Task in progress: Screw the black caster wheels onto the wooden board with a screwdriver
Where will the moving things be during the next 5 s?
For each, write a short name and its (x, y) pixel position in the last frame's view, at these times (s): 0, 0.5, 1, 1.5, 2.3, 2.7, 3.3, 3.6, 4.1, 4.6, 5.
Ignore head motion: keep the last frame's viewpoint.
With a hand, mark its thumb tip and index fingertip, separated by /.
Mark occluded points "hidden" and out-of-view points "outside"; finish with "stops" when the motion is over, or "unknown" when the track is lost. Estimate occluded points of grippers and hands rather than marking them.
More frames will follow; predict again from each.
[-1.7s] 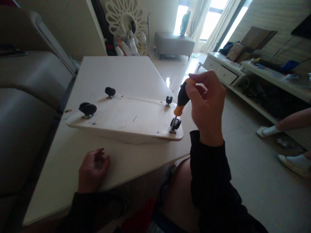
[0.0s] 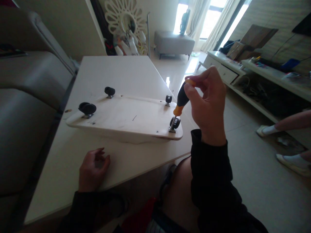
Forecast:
yellow and black screwdriver: (181, 101) (179, 102) (180, 101) (180, 101) (179, 102) (179, 101) (200, 92) (159, 104) (107, 143) (117, 143) (119, 143)
left hand: (107, 155)/(104, 150) (109, 155)/(104, 150) (107, 156)/(104, 150) (109, 155)/(104, 149) (107, 156)/(104, 151) (108, 156)/(103, 149) (109, 155)/(103, 149) (108, 156)/(105, 150) (108, 156)/(106, 149) (106, 156)/(103, 149) (82, 148)/(80, 142)
right hand: (182, 83)/(191, 84) (182, 87)/(189, 84) (182, 82)/(187, 83) (182, 83)/(187, 83) (177, 91)/(185, 82) (180, 92)/(185, 80) (213, 75)/(232, 54) (161, 100)/(173, 69) (113, 145)/(105, 135) (113, 147)/(126, 134) (115, 142)/(128, 134)

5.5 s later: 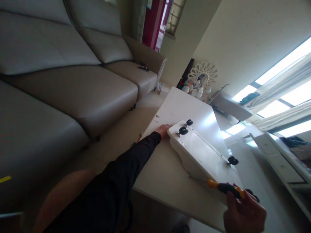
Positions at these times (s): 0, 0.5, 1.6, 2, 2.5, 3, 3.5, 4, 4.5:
yellow and black screwdriver: (221, 187) (224, 189) (239, 211) (244, 213) (239, 212) (234, 211) (237, 177) (234, 174) (236, 175)
small screw: hidden hidden hidden (159, 133) (159, 133) (161, 134) (177, 154) (185, 159) (185, 159)
left hand: (171, 134)/(174, 130) (171, 135)/(170, 132) (156, 137)/(156, 133) (158, 135)/(157, 132) (159, 134)/(157, 133) (160, 136)/(159, 136) (181, 157)/(174, 153) (189, 161)/(184, 155) (188, 161)/(185, 155)
right hand: (225, 191)/(243, 197) (227, 194)/(246, 199) (242, 222)/(258, 221) (248, 222)/(269, 227) unknown

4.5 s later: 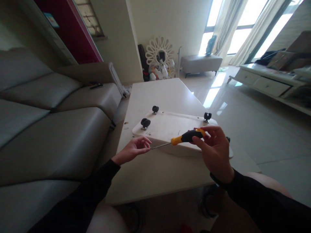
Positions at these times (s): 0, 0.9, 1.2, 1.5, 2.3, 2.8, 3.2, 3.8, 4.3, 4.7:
yellow and black screwdriver: (184, 138) (183, 139) (183, 139) (183, 139) (183, 138) (180, 141) (178, 143) (177, 146) (179, 143) (181, 139)
right hand: (193, 138)/(202, 130) (191, 138)/(201, 130) (192, 139)/(201, 130) (191, 139)/(201, 131) (191, 138)/(201, 130) (189, 142)/(198, 133) (187, 146)/(195, 137) (186, 152)/(194, 142) (188, 146)/(197, 137) (190, 141)/(200, 133)

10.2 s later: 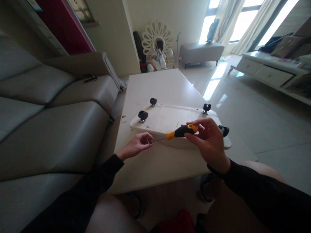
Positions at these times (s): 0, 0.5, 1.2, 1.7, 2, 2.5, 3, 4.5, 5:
yellow and black screwdriver: (177, 133) (177, 133) (177, 132) (177, 132) (177, 132) (177, 132) (178, 132) (182, 129) (182, 128)
right hand: (185, 134)/(194, 125) (185, 134)/(194, 125) (186, 133)/(196, 125) (185, 134)/(195, 125) (186, 134)/(195, 125) (185, 134)/(196, 124) (187, 134)/(196, 124) (189, 128)/(200, 121) (190, 127)/(201, 120)

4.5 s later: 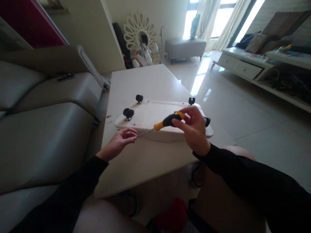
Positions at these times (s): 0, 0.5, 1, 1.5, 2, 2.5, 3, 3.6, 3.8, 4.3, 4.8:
yellow and black screwdriver: (165, 122) (165, 122) (166, 121) (163, 123) (163, 123) (165, 121) (165, 120) (164, 122) (164, 122) (199, 106) (262, 93)
small screw: (137, 137) (137, 136) (136, 135) (137, 136) (137, 136) (135, 135) (133, 132) (132, 131) (132, 132) (165, 130) (217, 123)
left hand: (138, 138)/(136, 134) (138, 138)/(136, 134) (137, 138)/(135, 134) (137, 138)/(135, 134) (137, 139)/(135, 134) (136, 137)/(133, 133) (134, 134)/(131, 131) (133, 133)/(130, 130) (132, 133)/(129, 129) (125, 131)/(125, 129) (126, 136)/(125, 133)
right hand: (172, 121)/(181, 113) (173, 120)/(182, 113) (173, 119)/(183, 112) (171, 121)/(181, 114) (170, 122)/(181, 115) (174, 115)/(179, 114) (173, 114)/(177, 115) (173, 115)/(180, 119) (173, 115)/(180, 119) (212, 95)/(217, 93) (280, 74)/(289, 74)

